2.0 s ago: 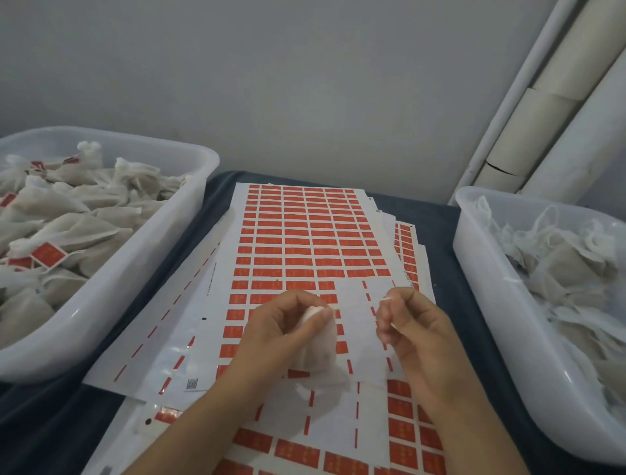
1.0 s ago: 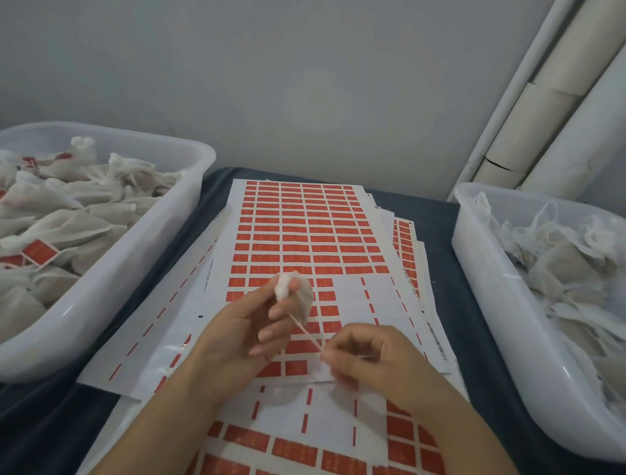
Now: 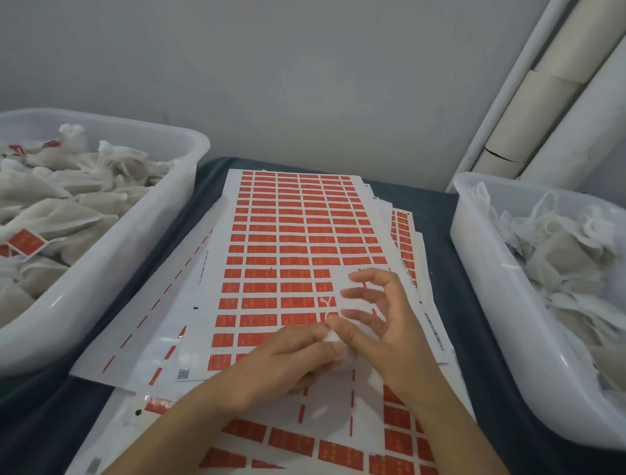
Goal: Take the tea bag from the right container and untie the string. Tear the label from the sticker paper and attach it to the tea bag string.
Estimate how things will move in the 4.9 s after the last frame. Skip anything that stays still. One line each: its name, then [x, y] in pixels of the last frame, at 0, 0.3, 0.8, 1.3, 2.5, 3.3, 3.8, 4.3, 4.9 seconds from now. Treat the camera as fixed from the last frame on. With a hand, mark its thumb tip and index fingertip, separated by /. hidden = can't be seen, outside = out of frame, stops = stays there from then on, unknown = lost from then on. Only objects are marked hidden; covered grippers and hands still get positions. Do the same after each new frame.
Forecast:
white tea bag with string: [335, 351] [335, 351] [337, 348] [343, 335] [340, 341] [277, 318] hidden hidden hidden
left hand: [348, 340]/[348, 366] [350, 336]/[348, 368] [332, 347]/[344, 359] [335, 323]/[337, 318] [324, 307]/[335, 334] [255, 251]/[287, 239] [339, 341]/[337, 304] [349, 362]/[348, 320] [343, 331]/[346, 315]
right hand: [324, 314]/[345, 276] [328, 324]/[320, 320] [324, 347]/[312, 316] [333, 324]/[327, 311] [335, 312]/[322, 303] [381, 282]/[386, 273] [390, 301]/[411, 280] [410, 272]/[406, 280] [343, 312]/[351, 304]

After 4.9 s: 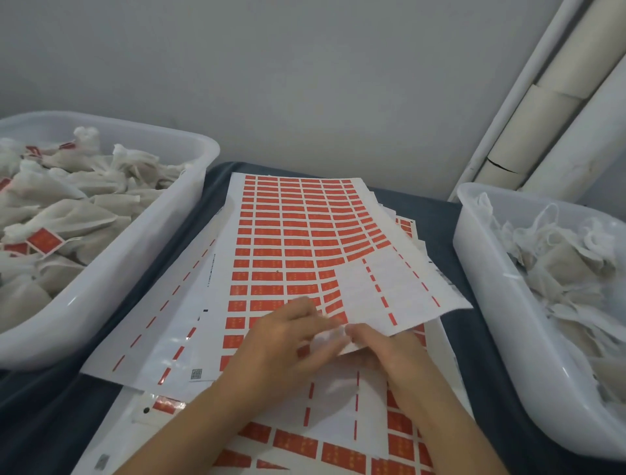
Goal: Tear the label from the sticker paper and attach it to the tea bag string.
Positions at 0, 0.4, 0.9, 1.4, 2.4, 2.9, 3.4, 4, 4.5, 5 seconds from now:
red sticker label: hidden hidden hidden hidden hidden [306, 302] [316, 295] [349, 313] [361, 254] [362, 254]
left hand: [348, 335]/[350, 320] [332, 325]/[334, 303] [332, 318]/[334, 298] [337, 327]/[336, 300] [337, 326]/[334, 319] [312, 291]/[306, 291] [311, 286]/[314, 281] [341, 316]/[347, 304] [351, 339]/[360, 349] [349, 333]/[358, 335]
right hand: [347, 317]/[356, 309] [329, 327]/[344, 310] [327, 325]/[338, 295] [339, 325]/[351, 288] [338, 325]/[350, 289] [340, 323]/[349, 297] [337, 316]/[289, 362] [347, 312]/[334, 314] [337, 325]/[352, 274] [336, 326]/[351, 272]

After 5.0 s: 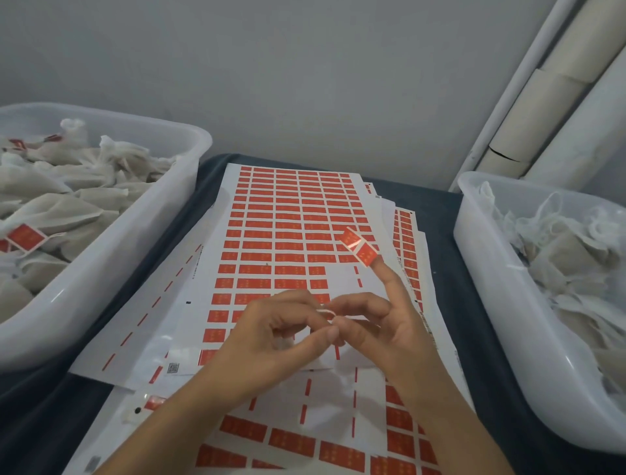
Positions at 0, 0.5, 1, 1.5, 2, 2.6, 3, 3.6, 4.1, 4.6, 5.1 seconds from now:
white tea bag with string: hidden [287, 320] [284, 329] [283, 320] [285, 322] [286, 321] [272, 353] [278, 351] [278, 354] [280, 357] [282, 360]
red sticker label: [359, 247] [383, 239] [367, 246] [335, 329] [335, 326] [334, 325] [322, 303] [326, 306] [339, 307] [335, 315] [323, 297]
left hand: [345, 330]/[356, 331] [336, 313]/[332, 297] [327, 306]/[335, 305] [329, 312]/[328, 323] [332, 315]/[336, 329] [332, 316]/[341, 326] [316, 295]/[321, 307] [318, 299]/[327, 302] [326, 304]/[331, 316] [337, 325]/[345, 302] [318, 301]/[330, 292]
right hand: [333, 322]/[348, 265] [348, 312]/[370, 257] [340, 316]/[358, 264] [326, 323]/[321, 319] [326, 332]/[323, 321] [322, 330]/[322, 318] [342, 312]/[331, 288] [344, 314]/[337, 309] [346, 304]/[348, 307] [351, 316]/[343, 316] [367, 299]/[360, 282]

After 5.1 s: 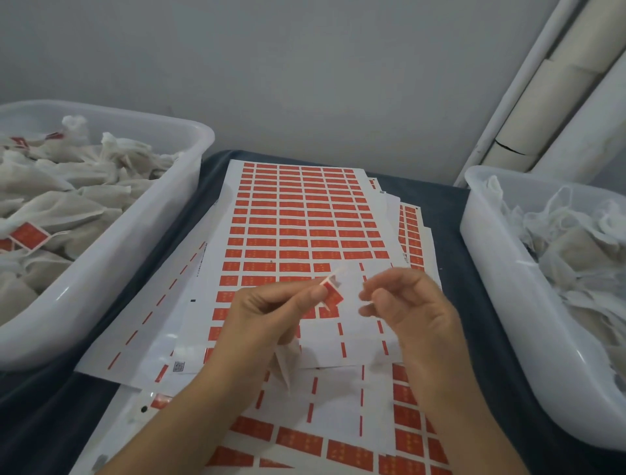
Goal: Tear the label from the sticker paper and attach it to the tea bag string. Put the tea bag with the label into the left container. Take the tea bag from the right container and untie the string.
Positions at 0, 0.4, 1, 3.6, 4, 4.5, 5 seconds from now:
white tea bag with string: [287, 356] [295, 364] [295, 363] [27, 232] stops
red sticker label: [331, 294] [339, 299] [342, 301] hidden hidden hidden hidden
white tea bag with string: hidden hidden hidden hidden [318, 294] [326, 331] [321, 345]
left hand: [325, 299]/[337, 289] [332, 303]/[350, 292] [337, 301]/[345, 288] unknown
right hand: [376, 297]/[367, 279] [353, 311]/[346, 296] [353, 310]/[349, 300] unknown

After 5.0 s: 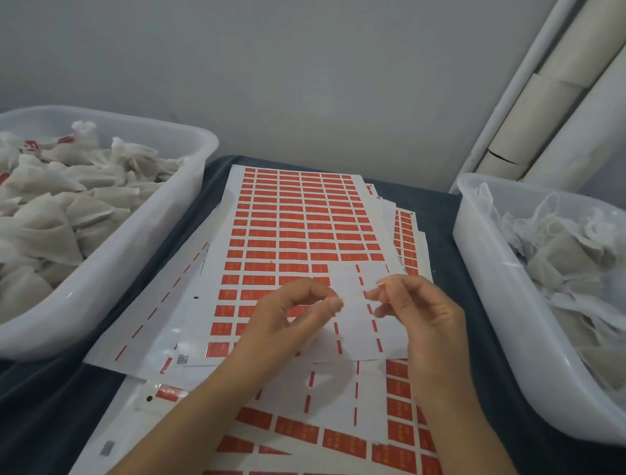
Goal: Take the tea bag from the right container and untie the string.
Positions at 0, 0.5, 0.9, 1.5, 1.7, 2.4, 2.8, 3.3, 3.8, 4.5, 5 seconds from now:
white tea bag with string: [318, 338] [314, 285] [305, 282] [341, 327] [349, 332] [337, 331] [353, 366] [342, 320] [331, 330] [253, 317] [255, 319]
left hand: [344, 295]/[346, 299] [309, 271]/[342, 283] [311, 293]/[311, 322] [351, 332]/[355, 331] [351, 332]/[363, 328] [333, 310]/[333, 299] [332, 303]/[333, 285] [340, 310]/[342, 334] [271, 260]/[281, 284] [345, 334]/[335, 290] [340, 323]/[342, 305]
right hand: [392, 282]/[379, 283] [330, 322]/[315, 319] [358, 296]/[354, 292] [350, 301]/[347, 295] [348, 304]/[351, 286] [339, 316]/[329, 310] [336, 320]/[319, 315] [339, 308]/[327, 308] [330, 308]/[334, 265] [391, 301]/[410, 282] [436, 264]/[425, 278]

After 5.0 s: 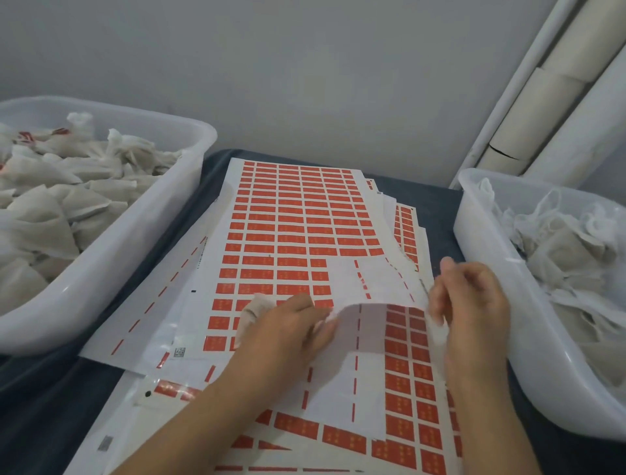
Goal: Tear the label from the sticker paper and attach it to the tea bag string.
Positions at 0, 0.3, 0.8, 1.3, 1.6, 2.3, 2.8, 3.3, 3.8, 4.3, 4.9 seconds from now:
sheet of red stickers: [304, 245] [311, 245] [315, 242] [321, 247] [321, 247] [311, 247] stops
white tea bag with string: [254, 313] [256, 313] hidden hidden hidden hidden hidden hidden [302, 318] [289, 313] [292, 314]
red sticker label: hidden hidden [317, 291] [322, 294] [323, 293] [301, 266] [344, 295] [351, 239] [381, 237] [366, 294] [344, 305]
left hand: [341, 318]/[342, 300] [334, 319]/[335, 313] [337, 305]/[333, 271] [335, 307]/[330, 290] [332, 305]/[327, 289] [292, 257]/[291, 252] [343, 307]/[338, 296] [353, 324]/[358, 335] [347, 312]/[350, 302] [333, 297]/[342, 311] [337, 301]/[341, 317]
right hand: [438, 259]/[427, 273] [338, 317]/[315, 278] [346, 310]/[352, 283] [343, 312]/[356, 287] [341, 315]/[355, 285] [350, 297]/[321, 349] [349, 297]/[338, 300] [332, 314]/[354, 249] [359, 295]/[380, 250] [374, 294]/[359, 281] [352, 306]/[347, 295]

